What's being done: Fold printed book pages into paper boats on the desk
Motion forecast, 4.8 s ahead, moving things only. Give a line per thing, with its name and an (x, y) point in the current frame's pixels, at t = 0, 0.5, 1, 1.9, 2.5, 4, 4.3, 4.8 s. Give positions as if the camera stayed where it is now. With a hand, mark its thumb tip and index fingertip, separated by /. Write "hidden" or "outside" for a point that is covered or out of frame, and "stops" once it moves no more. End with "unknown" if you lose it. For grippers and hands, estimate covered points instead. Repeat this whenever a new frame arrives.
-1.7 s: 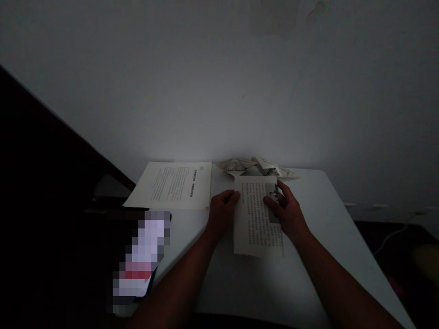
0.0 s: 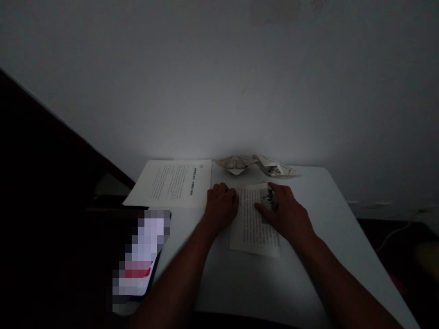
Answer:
left hand: (237, 196)/(234, 199) (237, 197)/(233, 199) (237, 198)/(233, 197) (238, 198)/(238, 195) (238, 198)/(238, 195) (238, 198)/(238, 195) (238, 199)/(238, 195) (248, 205)/(251, 200)
right hand: (259, 204)/(269, 184) (258, 206)/(264, 188) (257, 207)/(262, 193) (276, 211)/(269, 203) (277, 215)/(272, 210) (280, 248)/(273, 198) (281, 249)/(270, 190) (280, 248)/(269, 189)

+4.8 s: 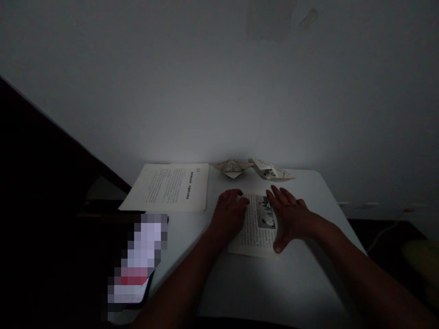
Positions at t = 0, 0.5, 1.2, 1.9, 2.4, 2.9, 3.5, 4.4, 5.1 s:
printed book page with a photo: (253, 223) (260, 226) (261, 225) (260, 224) (260, 222) (256, 213) (247, 200) (261, 207) (264, 191)
left hand: (245, 208)/(248, 202) (271, 237)/(264, 204) (273, 239)/(263, 203) (275, 239)/(257, 199) (274, 240)/(257, 200) (236, 194)/(235, 191) (229, 188)/(229, 193) (248, 212)/(246, 191) (251, 210)/(251, 207)
right hand: (277, 249)/(265, 192) (277, 255)/(266, 195) (274, 231)/(268, 196) (270, 188)/(271, 191) (268, 198)/(270, 190) (281, 194)/(287, 186) (276, 203)/(272, 195) (281, 204)/(278, 197) (281, 206)/(276, 203)

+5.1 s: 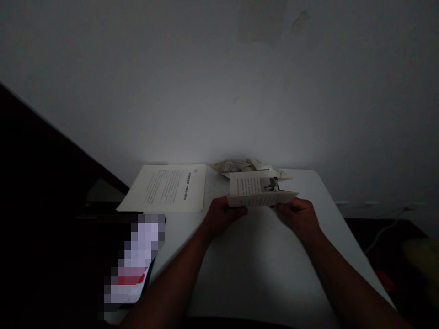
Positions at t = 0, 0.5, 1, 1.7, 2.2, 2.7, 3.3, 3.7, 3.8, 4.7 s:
printed book page with a photo: (259, 191) (262, 192) (252, 226) (257, 225) (256, 228) (256, 229) (254, 230) (256, 231) (256, 231) (252, 228)
left hand: (247, 210)/(247, 207) (245, 209)/(247, 216) (239, 199)/(235, 204) (245, 203)/(241, 206) (244, 204)/(242, 205) (243, 204)/(241, 207) (241, 203)/(239, 208) (242, 204)/(240, 209) (242, 204)/(239, 209) (238, 202)/(237, 206)
right hand: (276, 206)/(271, 203) (286, 195)/(286, 209) (271, 212)/(282, 224) (269, 208)/(266, 195) (270, 205)/(267, 202) (269, 206)/(266, 203) (271, 204)/(268, 204) stops

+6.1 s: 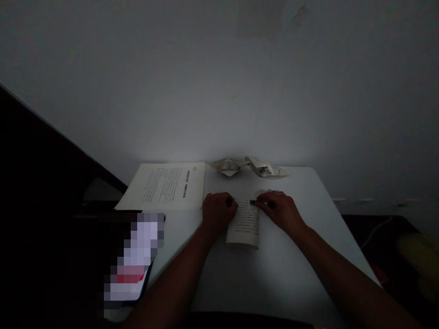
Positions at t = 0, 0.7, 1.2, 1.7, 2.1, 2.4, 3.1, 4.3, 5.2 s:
printed book page with a photo: (244, 223) (244, 223) (244, 223) (244, 223) (244, 224) (243, 223) (246, 215) (263, 205) (264, 201)
left hand: (233, 201)/(232, 203) (233, 201)/(232, 203) (233, 201)/(232, 203) (233, 201)/(232, 203) (233, 201)/(231, 203) (233, 201)/(231, 203) (232, 193)/(232, 196) (260, 207)/(264, 201) (259, 204)/(258, 205)
right hand: (256, 202)/(257, 201) (256, 207)/(255, 204) (257, 211)/(255, 204) (256, 217)/(255, 203) (257, 226)/(256, 203) (258, 241)/(257, 199) (263, 198)/(261, 193) (266, 204)/(267, 206) (267, 208)/(267, 208)

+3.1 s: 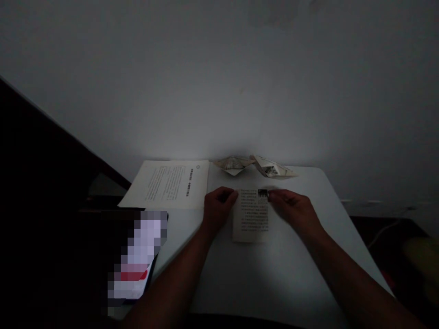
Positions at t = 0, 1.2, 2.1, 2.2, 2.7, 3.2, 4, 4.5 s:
printed book page with a photo: (251, 216) (270, 207) (272, 203) (271, 203) (266, 194) (272, 199) (272, 213) (267, 198)
left hand: (237, 193)/(236, 196) (267, 209)/(272, 203) (266, 206)/(265, 207) (265, 205)/(265, 206) (241, 191)/(242, 193) (264, 206)/(268, 201) (267, 210)/(273, 208) (249, 197)/(255, 193)
right hand: (269, 198)/(267, 193) (274, 207)/(275, 209) (274, 210)/(275, 210) (275, 210)/(275, 210) (289, 207)/(291, 206) (280, 208)/(282, 206) (278, 205)/(279, 206) (286, 192)/(287, 198)

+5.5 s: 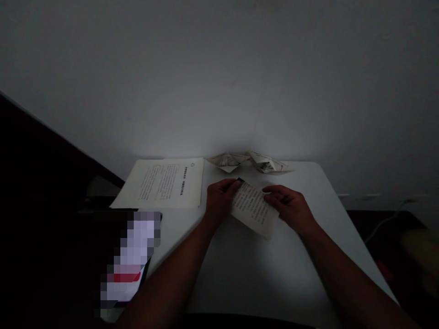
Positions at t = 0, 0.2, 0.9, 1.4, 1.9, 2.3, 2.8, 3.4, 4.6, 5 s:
printed book page with a photo: (254, 209) (256, 209) (260, 211) (244, 224) (246, 219) (247, 220) (245, 220) (247, 220) (245, 221) (246, 224)
left hand: (241, 183)/(242, 183) (242, 183)/(242, 184) (239, 200)/(243, 199) (247, 201)/(247, 201) (238, 199)/(238, 195) (237, 199)/(235, 195) (236, 197)/(234, 192) (236, 199)/(235, 198) stops
right hand: (265, 198)/(262, 193) (267, 198)/(264, 193) (270, 198)/(266, 194) (248, 217)/(245, 201) (250, 214)/(248, 199) (246, 209)/(245, 204) (240, 201)/(245, 203) (243, 197)/(243, 197) (240, 206)/(241, 207) (236, 214)/(240, 208)

